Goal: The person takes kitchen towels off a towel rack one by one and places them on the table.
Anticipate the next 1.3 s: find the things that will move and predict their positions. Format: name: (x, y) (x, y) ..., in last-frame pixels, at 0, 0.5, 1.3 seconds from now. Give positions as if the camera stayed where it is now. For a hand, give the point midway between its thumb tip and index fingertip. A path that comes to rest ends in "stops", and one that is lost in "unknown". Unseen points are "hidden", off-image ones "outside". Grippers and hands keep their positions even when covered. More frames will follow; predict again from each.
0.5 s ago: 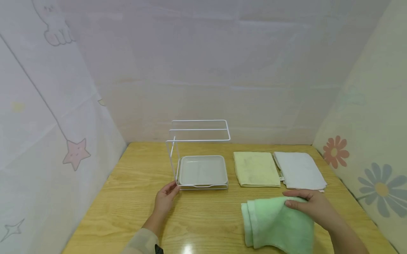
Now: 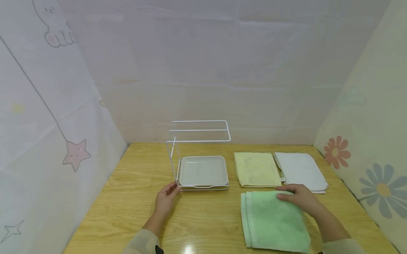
green towel: (275, 220) (273, 214) (273, 212)

